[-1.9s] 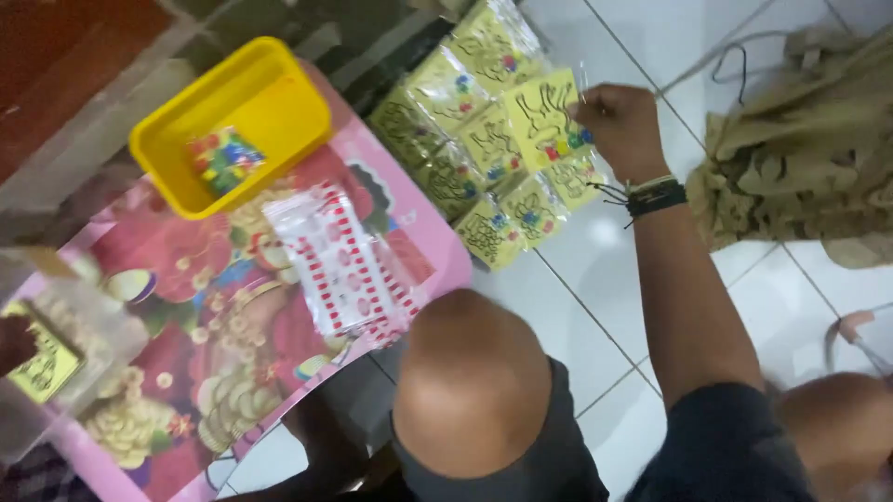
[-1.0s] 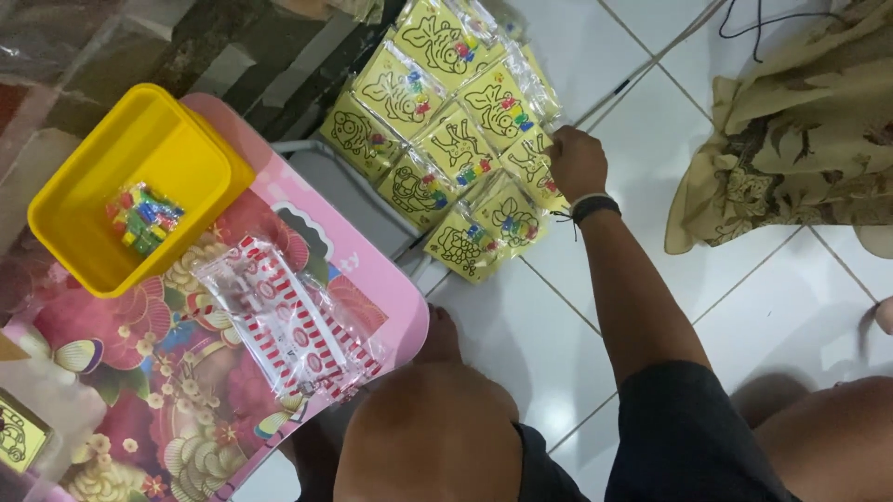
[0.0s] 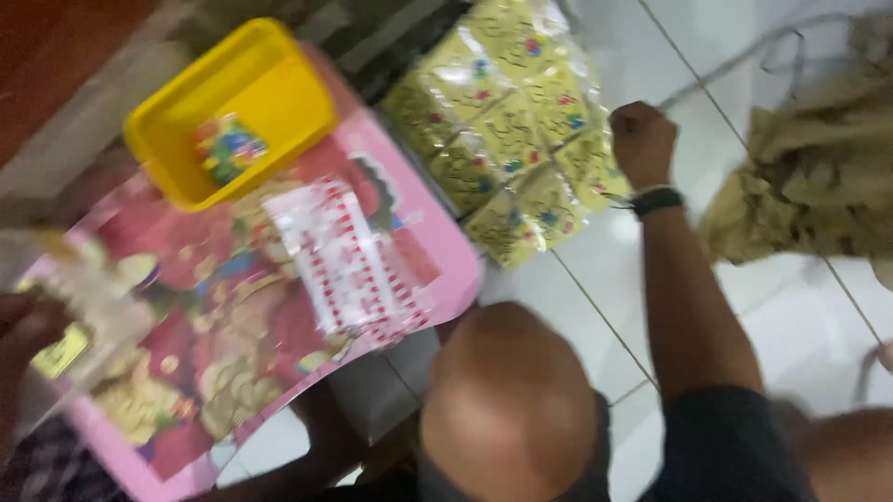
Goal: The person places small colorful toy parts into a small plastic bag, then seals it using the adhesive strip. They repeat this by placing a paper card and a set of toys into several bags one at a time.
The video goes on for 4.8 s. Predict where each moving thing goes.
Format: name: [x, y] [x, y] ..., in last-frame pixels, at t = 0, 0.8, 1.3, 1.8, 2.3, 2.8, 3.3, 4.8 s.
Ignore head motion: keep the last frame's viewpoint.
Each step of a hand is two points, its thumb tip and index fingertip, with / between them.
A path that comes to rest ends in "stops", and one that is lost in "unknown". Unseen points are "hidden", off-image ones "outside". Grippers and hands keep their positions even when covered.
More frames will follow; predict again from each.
clear plastic bag: hidden [364, 207] [351, 184] [140, 251] [75, 345] [88, 343] [29, 323] outside
right hand: [621, 118]/[619, 115] [321, 134]/[334, 134] [345, 150]/[339, 151] [127, 194]/[125, 200] outside [22, 281]/[22, 281] outside outside

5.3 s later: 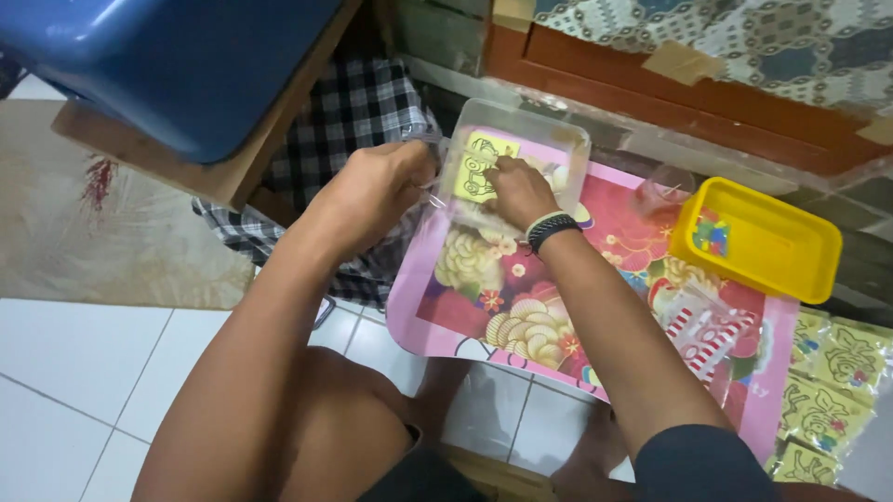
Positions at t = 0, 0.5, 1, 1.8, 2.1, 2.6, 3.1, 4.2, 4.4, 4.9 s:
clear plastic bag: [430, 170] [435, 180] [456, 182] [632, 254] [646, 281] [647, 277] [645, 274] [639, 277] [660, 260] [690, 211]
yellow card with car drawing: [481, 166] [485, 173] [528, 177] [804, 199] [769, 227] [728, 253] [701, 256] [635, 285] [658, 270] [680, 211]
left hand: [415, 196]/[421, 184] [418, 191]/[427, 182] [437, 188]/[446, 178] [617, 246]/[645, 233] [660, 257]/[682, 239] [655, 259]/[713, 181] [664, 264]/[711, 191] [646, 268]/[687, 208] [647, 279]/[684, 202] [652, 201]/[652, 171]
right hand: [489, 204]/[488, 178] [491, 193]/[493, 197] [528, 187]/[531, 191] [878, 212]/outside [835, 220]/[851, 215] [774, 237]/[783, 236] [739, 234]/[759, 230] [690, 289]/[696, 272] [705, 260]/[705, 252] [751, 242]/[754, 245]

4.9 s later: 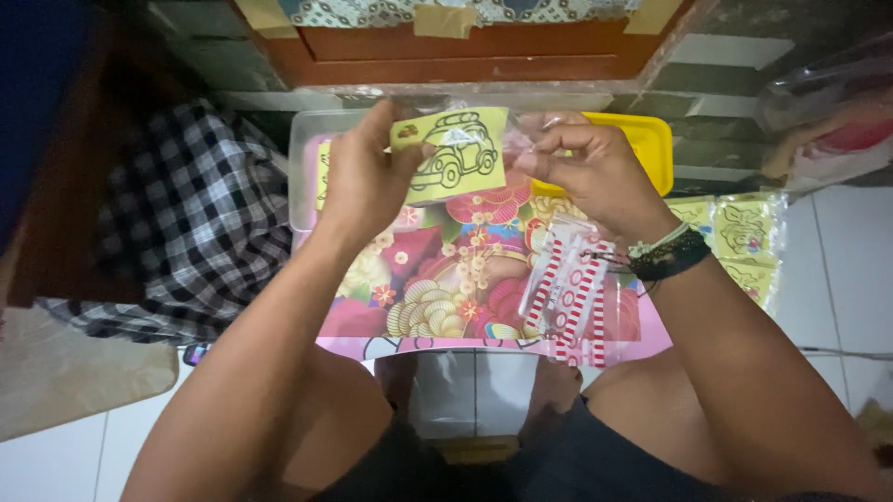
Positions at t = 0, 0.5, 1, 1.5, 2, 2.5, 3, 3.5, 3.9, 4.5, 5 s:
clear plastic bag: [463, 151] [433, 153] [423, 148] [413, 138] [433, 125] [462, 136] [463, 132] [443, 92] [421, 94] [363, 81] [362, 91]
yellow card with car drawing: [451, 153] [416, 155] [407, 150] [396, 140] [415, 129] [441, 137] [452, 134] [425, 100] [409, 97] [342, 88] [343, 97]
small packet of colorful toy parts: hidden hidden [564, 158] [591, 145] [594, 101] [552, 122] [494, 141] [448, 125] [416, 125] [362, 116] [359, 122]
left hand: [433, 153]/[419, 125] [384, 153]/[369, 138] [373, 149]/[361, 130] [364, 139]/[349, 127] [387, 132]/[378, 113] [410, 136]/[399, 110] [422, 135]/[414, 112] [390, 97]/[390, 85] [363, 90]/[371, 72] [303, 90]/[310, 73] [303, 96]/[309, 78]
right hand: [518, 160]/[525, 161] [580, 158]/[580, 153] [584, 171]/[578, 146] [608, 145]/[613, 125] [625, 80]/[635, 65] [576, 109]/[589, 97] [518, 128]/[526, 122] [520, 69]/[515, 63] [475, 109]/[486, 122] [503, 153]/[490, 139] [504, 164]/[511, 148]

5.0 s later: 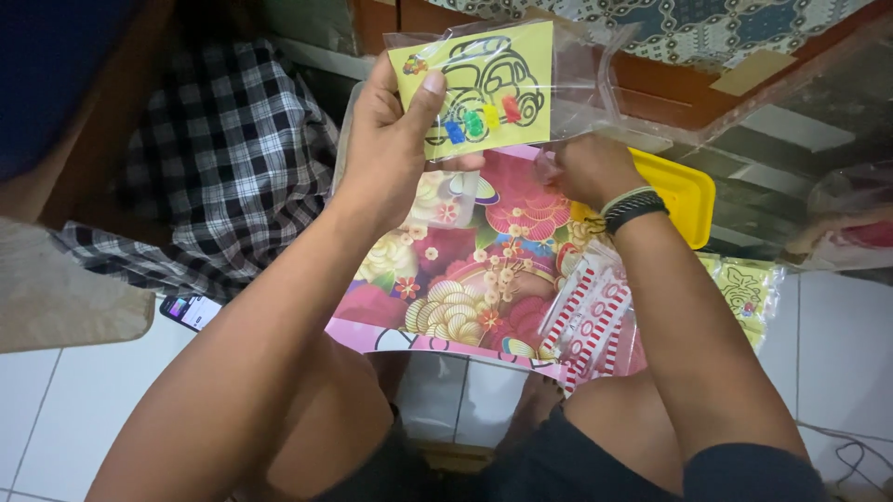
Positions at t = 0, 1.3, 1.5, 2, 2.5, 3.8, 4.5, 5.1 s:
clear plastic bag: [495, 89] [594, 147] [597, 153] [600, 143] [591, 111] [572, 205] [577, 197] [570, 180]
yellow card with car drawing: [474, 91] [576, 146] [579, 153] [584, 143] [568, 113] [567, 222] [567, 220] [558, 199]
small packet of colorful toy parts: [481, 120] [556, 167] [559, 175] [564, 166] [557, 143] [541, 238] [532, 238] [527, 219]
small thin plastic stick: hidden [654, 163] [632, 164] [594, 129] hidden hidden hidden hidden
left hand: [439, 80]/[441, 62] [540, 114]/[540, 107] [540, 122]/[543, 115] [565, 133]/[544, 110] [555, 113]/[527, 92] [556, 179]/[553, 165] [561, 193]/[589, 158] [546, 168]/[574, 137]
right hand: [559, 183]/[568, 168] [648, 165]/[656, 164] [633, 163]/[640, 161] [660, 154]/[610, 147] [686, 138]/[679, 146] [640, 163]/[675, 105] [619, 160]/[614, 169] [589, 180]/[605, 146]

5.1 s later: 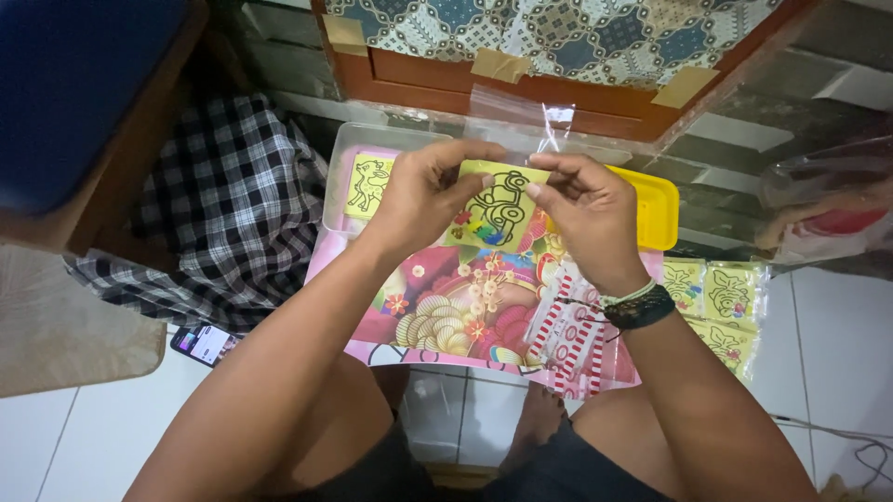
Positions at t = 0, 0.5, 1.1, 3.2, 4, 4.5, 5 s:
clear plastic bag: [502, 188] [489, 199] [509, 199] [679, 407] stops
yellow card with car drawing: [495, 205] [488, 201] [509, 199] [679, 407] stops
small packet of colorful toy parts: [481, 229] [480, 215] [499, 229] [652, 436] hidden hidden hidden
clear plastic bag: [433, 407] [433, 407] [433, 407] [433, 407] [433, 407] [433, 427] [427, 385]
left hand: [488, 182]/[505, 153] [468, 189]/[475, 173] [482, 173]/[478, 164] unknown
right hand: [527, 189]/[536, 159] [527, 197]/[527, 189] [540, 190]/[549, 184] [656, 448]/[661, 465] [478, 412]/[483, 408] [440, 396]/[440, 397] [450, 382]/[449, 381]

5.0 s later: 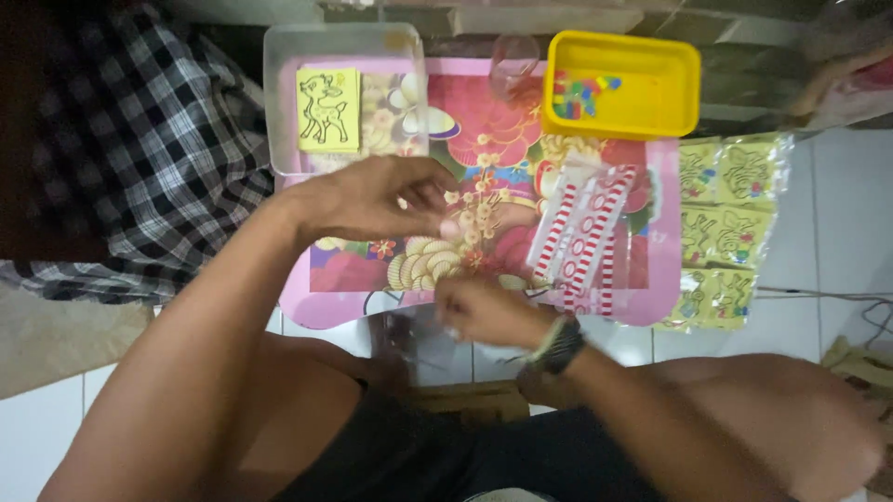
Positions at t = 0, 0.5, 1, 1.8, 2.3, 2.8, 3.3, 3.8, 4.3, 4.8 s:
clear plastic bag: [426, 332] [465, 232] [522, 132] [504, 138] [505, 117] [489, 190] [369, 201] [242, 241] [230, 225] [297, 179]
yellow card with deer drawing: [328, 110] [328, 110] [328, 110] [328, 110] [328, 110] [328, 110] [328, 110] [324, 104] [358, 83] [470, 44]
left hand: [443, 222]/[444, 191] [472, 184]/[477, 157] [461, 192]/[470, 164] [479, 140]/[485, 98] [455, 144]/[457, 107] [462, 195]/[503, 97] [355, 223]/[362, 175] [258, 253]/[266, 231] [256, 234]/[258, 212] [309, 196]/[297, 170]
right hand: [452, 320]/[450, 317] [489, 187]/[501, 135] [569, 110]/[575, 94] [503, 142]/[510, 137] [552, 103]/[571, 57] [515, 173]/[500, 161] [410, 161]/[396, 127] [352, 155]/[340, 115] [350, 84]/[345, 87] [536, 36]/outside

